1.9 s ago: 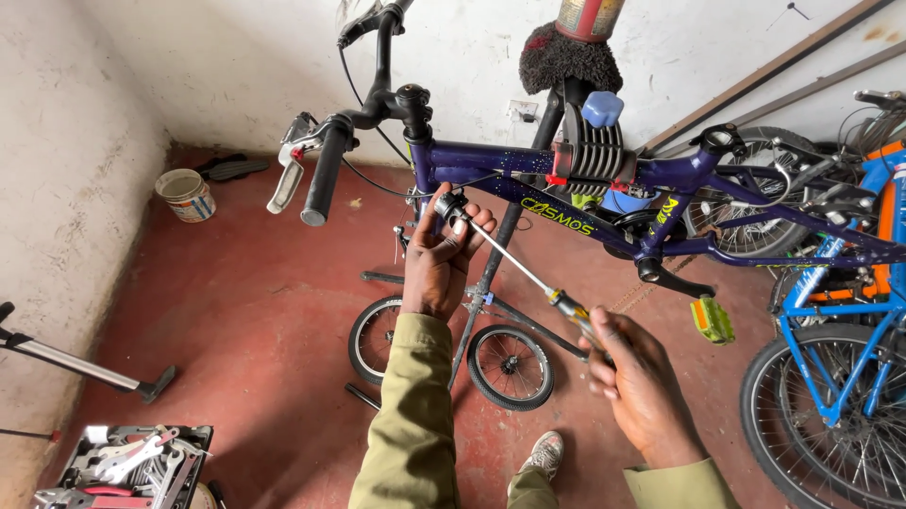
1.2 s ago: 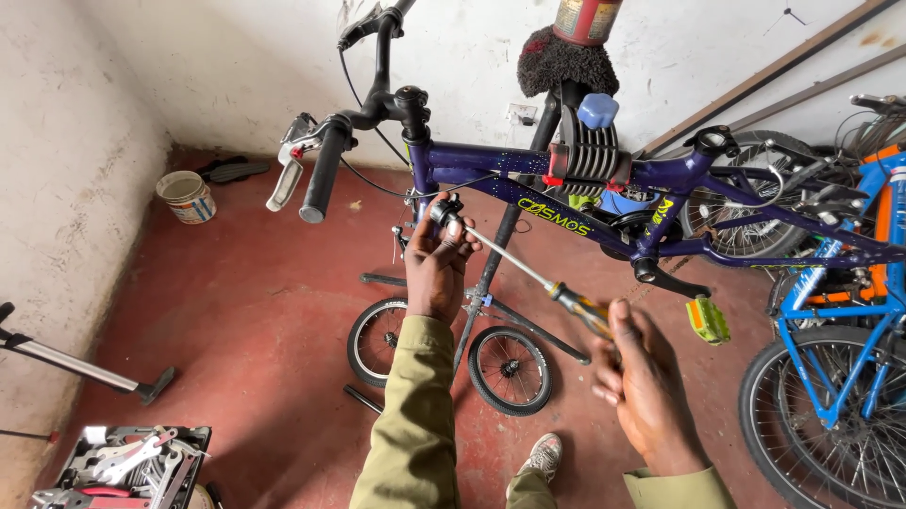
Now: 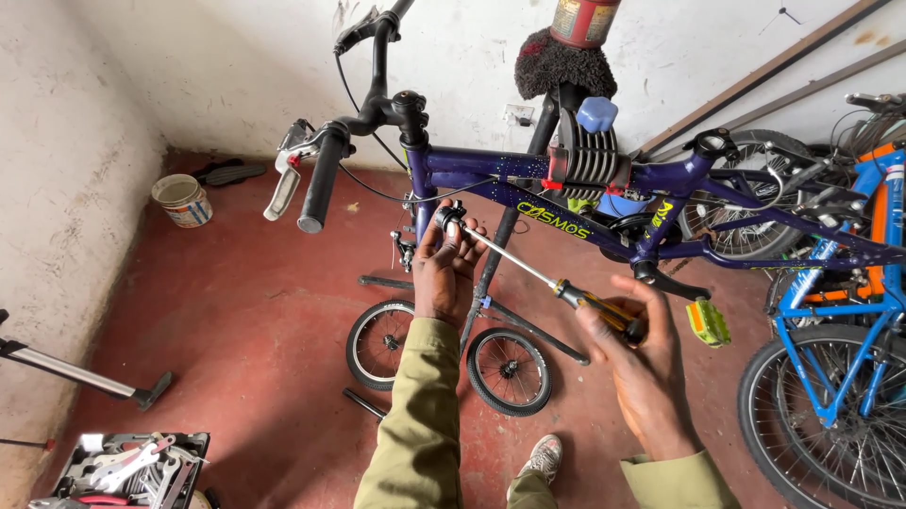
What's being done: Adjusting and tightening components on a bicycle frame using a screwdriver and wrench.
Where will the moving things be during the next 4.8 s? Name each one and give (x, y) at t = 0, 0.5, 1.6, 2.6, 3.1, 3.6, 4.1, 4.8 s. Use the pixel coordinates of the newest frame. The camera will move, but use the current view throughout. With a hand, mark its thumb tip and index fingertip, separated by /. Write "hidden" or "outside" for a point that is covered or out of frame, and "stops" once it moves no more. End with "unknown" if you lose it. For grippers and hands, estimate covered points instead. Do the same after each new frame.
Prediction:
yellow and black screwdriver: (552, 284) (559, 284) (557, 290) (545, 302) (545, 303) (552, 301) (551, 301) (548, 308)
small black bicycle bell: (450, 215) (450, 221) (449, 225) (449, 227) (452, 229) stops
left hand: (456, 228)/(449, 201) (459, 233)/(447, 203) (456, 237)/(448, 207) (458, 239)/(447, 210) (460, 240)/(451, 213) (463, 241)/(453, 214) stops
right hand: (591, 315)/(604, 297) (597, 315)/(611, 299) (592, 325)/(609, 300) (569, 343)/(574, 315) (594, 326)/(570, 322) (653, 307)/(581, 316) (605, 318)/(592, 306) (608, 311)/(571, 344)

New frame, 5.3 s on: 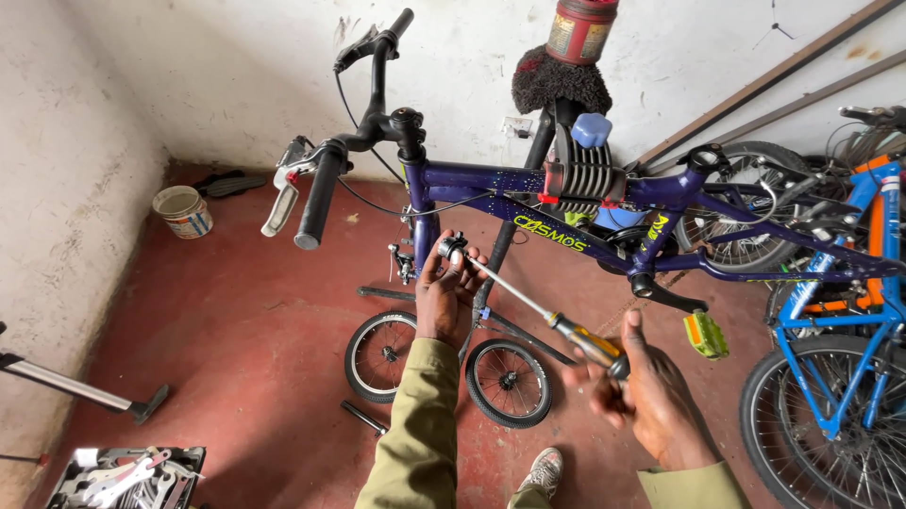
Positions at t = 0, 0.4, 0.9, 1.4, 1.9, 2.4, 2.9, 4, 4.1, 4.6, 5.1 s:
yellow and black screwdriver: (548, 315) (555, 311) (558, 311) (544, 321) (520, 300) (497, 232) (500, 227) (398, 115) (415, 105) (424, 79) (364, 107)
small black bicycle bell: (453, 246) (452, 245) (456, 245) (450, 245) (469, 240) (477, 253) (475, 247) (366, 165) (379, 154) (379, 114) hidden
black bicycle handlebar: (375, 122) (375, 122) (375, 122) (375, 122) (375, 122) (375, 122) (375, 122) (363, 113) (366, 112) (347, 55) (331, 88)
left hand: (461, 257)/(452, 232) (461, 257)/(453, 232) (465, 257)/(455, 231) (457, 254)/(448, 230) (477, 254)/(471, 224) (483, 267)/(473, 232) (481, 260)/(475, 232) (340, 215)/(335, 189) (315, 223)/(319, 197) (330, 127)/(291, 105) (261, 108)/(292, 137)
right hand: (623, 315)/(579, 348) (591, 341)/(595, 327) (597, 338)/(592, 326) (575, 349)/(568, 335) (531, 334)/(537, 329) (491, 271)/(503, 273) (493, 273)/(494, 281) (396, 183)/(395, 192) (410, 171)/(405, 179) (404, 140)/(400, 152) (362, 168)/(364, 174)

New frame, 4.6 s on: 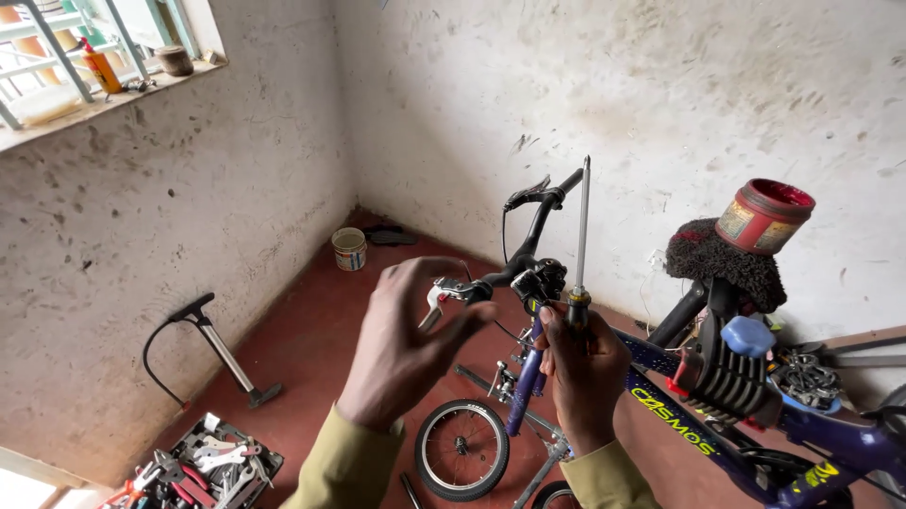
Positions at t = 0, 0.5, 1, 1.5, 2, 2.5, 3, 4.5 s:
yellow and black screwdriver: (580, 269) (522, 271) (505, 265) (515, 244) (538, 240) (529, 237) (545, 234) (526, 229)
black bicycle handlebar: (522, 259) (501, 255) (495, 253) (500, 254) (499, 240) (499, 239) (499, 232) (503, 238)
left hand: (490, 312)/(468, 278) (444, 244)/(457, 270) (449, 249)/(480, 278) (472, 269)/(476, 266) (484, 240)/(483, 272) (488, 254)/(480, 266) (491, 254)/(502, 260) (505, 247)/(466, 246)
right hand: (547, 313)/(540, 318) (503, 321)/(503, 322) (486, 314)/(488, 314) (490, 288)/(488, 286) (497, 283)/(494, 280) (491, 278)/(491, 279) (499, 274)/(502, 265) (477, 271)/(469, 275)

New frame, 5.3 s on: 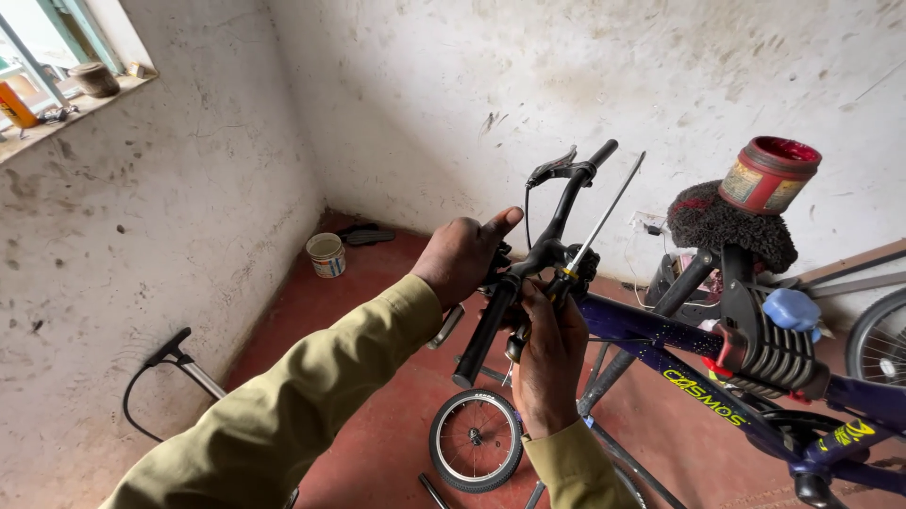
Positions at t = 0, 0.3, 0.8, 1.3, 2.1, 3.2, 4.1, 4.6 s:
yellow and black screwdriver: (587, 243) (579, 233) (603, 245) (600, 247) (603, 266) outside outside outside
small black bicycle bell: hidden (505, 253) (519, 254) (519, 251) (531, 252) hidden hidden hidden
left hand: (521, 216)/(479, 262) (512, 204)/(489, 264) (529, 260)/(521, 239) (529, 264)/(521, 242) (406, 246)/(418, 254) outside outside outside
right hand: (527, 285)/(511, 288) (529, 283)/(525, 282) (533, 287)/(531, 292) (538, 294)/(533, 297) (548, 301)/(540, 309) outside outside outside

